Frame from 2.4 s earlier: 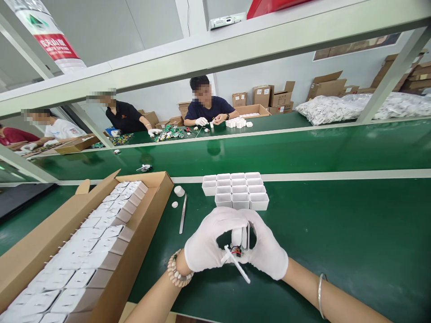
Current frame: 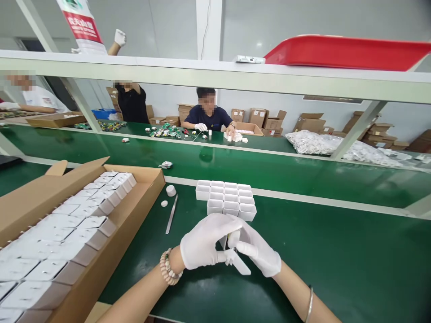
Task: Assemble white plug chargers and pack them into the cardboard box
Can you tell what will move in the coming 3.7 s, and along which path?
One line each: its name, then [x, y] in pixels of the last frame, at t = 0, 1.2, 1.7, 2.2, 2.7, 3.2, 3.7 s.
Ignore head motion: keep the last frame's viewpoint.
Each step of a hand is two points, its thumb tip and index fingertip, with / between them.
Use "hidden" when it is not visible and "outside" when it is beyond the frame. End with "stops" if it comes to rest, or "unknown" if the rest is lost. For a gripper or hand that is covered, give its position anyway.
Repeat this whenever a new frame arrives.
left hand: [233, 250]/[245, 231] [240, 254]/[241, 214] [236, 253]/[246, 220] [243, 250]/[247, 219] [243, 264]/[248, 226] [233, 243]/[239, 216] [234, 238]/[241, 230]
right hand: [236, 240]/[226, 217] [235, 234]/[233, 214] [233, 240]/[232, 219] [233, 232]/[229, 220] [229, 246]/[220, 230] [240, 237]/[234, 221] [242, 236]/[236, 216]

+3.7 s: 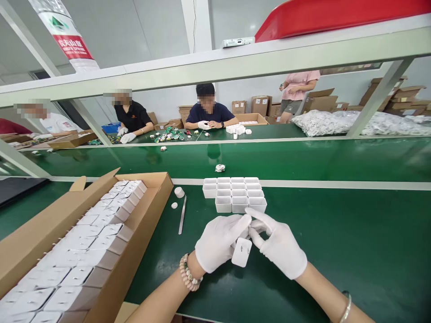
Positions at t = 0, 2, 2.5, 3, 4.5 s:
white plug charger: [242, 242] hidden [242, 233] [237, 245] [242, 259]

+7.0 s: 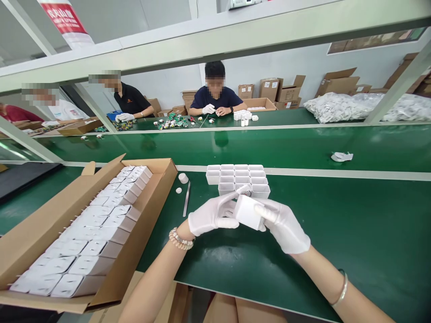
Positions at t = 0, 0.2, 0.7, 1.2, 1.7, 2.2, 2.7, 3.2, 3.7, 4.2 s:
white plug charger: [249, 213] [239, 216] [234, 227] [237, 225] [241, 225] [242, 222] [242, 223] [242, 220] [239, 230] [236, 228]
left hand: [244, 226]/[249, 192] [234, 224]/[242, 199] [227, 227]/[227, 222] [233, 224]/[234, 218] [245, 225]/[236, 228] [247, 229]/[245, 230] [243, 229]/[245, 227] [247, 230]/[242, 233] [244, 238]/[245, 229] [241, 244]/[237, 210]
right hand: [256, 203]/[246, 201] [246, 218]/[239, 211] [241, 229]/[234, 232] [242, 235]/[239, 206] [231, 237]/[232, 218] [232, 238]/[231, 207] [231, 240]/[236, 199] [239, 230]/[235, 201] [242, 214]/[233, 201] [245, 240]/[234, 205]

